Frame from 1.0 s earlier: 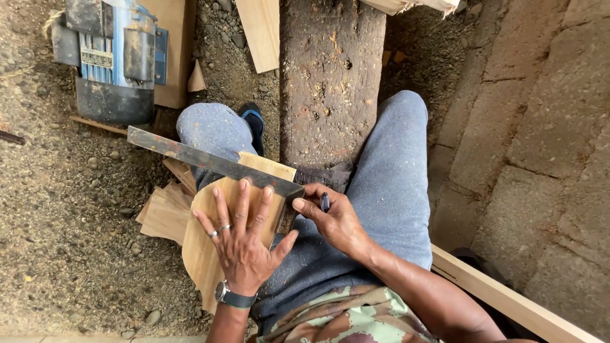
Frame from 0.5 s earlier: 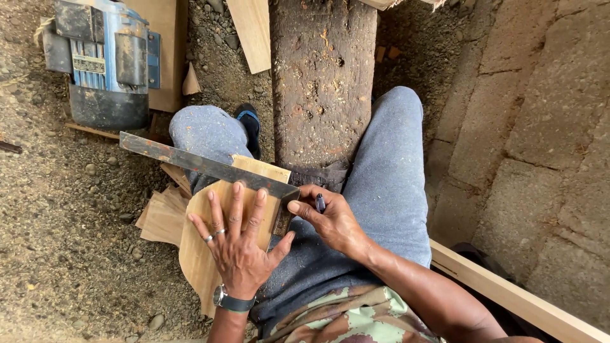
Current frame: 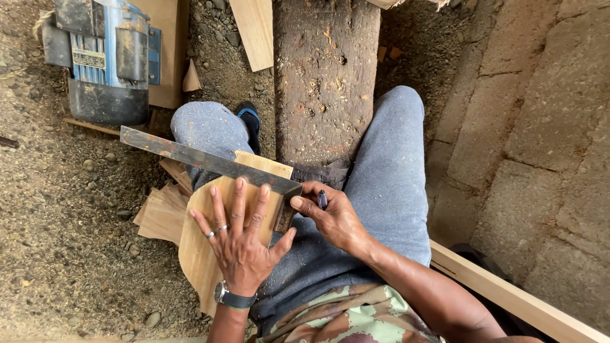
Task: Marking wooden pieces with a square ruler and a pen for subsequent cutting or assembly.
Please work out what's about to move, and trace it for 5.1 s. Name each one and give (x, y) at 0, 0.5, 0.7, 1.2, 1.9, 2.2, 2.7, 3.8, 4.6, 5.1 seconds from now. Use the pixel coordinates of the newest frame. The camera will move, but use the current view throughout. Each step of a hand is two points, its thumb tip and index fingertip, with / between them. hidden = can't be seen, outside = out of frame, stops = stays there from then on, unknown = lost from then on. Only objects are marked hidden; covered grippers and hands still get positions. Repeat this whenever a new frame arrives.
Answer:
metal try square: (217, 166) (217, 166) (216, 167) (208, 171) (205, 171) (207, 170) (216, 169) (248, 154) (183, 168) (193, 155)
dark pen: (322, 199) (323, 199) (381, 150) (267, 173) (255, 180) (285, 185) (334, 182) (355, 215) (327, 206) (330, 203)
curved wooden board with tenon: (225, 229) (225, 230) (219, 237) (206, 250) (206, 253) (208, 249) (215, 248) (228, 240) (228, 239) (219, 237)
left hand: (295, 229)/(264, 187) (295, 228)/(264, 188) (295, 231)/(262, 188) (291, 237)/(258, 194) (289, 239)/(257, 192) (290, 237)/(258, 192) (296, 235)/(265, 191) (232, 262)/(218, 247) (290, 236)/(276, 211) (289, 229)/(283, 200)
right hand: (295, 202)/(291, 195) (294, 201)/(290, 195) (364, 132)/(346, 141) (246, 178)/(236, 161) (229, 186)/(225, 174) (262, 191)/(255, 184) (310, 182)/(303, 183) (328, 218)/(325, 222) (301, 212)/(306, 214) (305, 207)/(305, 210)

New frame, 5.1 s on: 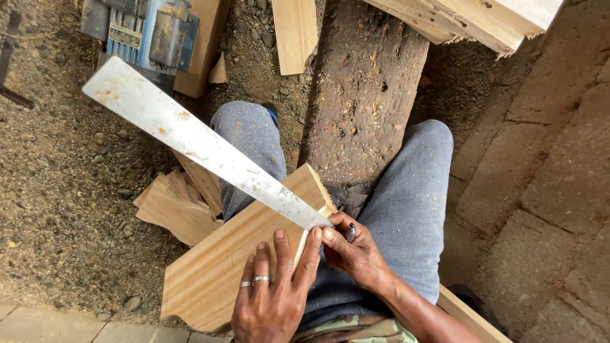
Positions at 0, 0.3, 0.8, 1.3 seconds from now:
left hand: (312, 258)/(312, 228) (299, 257)/(311, 226) (319, 246)/(312, 222) (319, 245)/(314, 220)

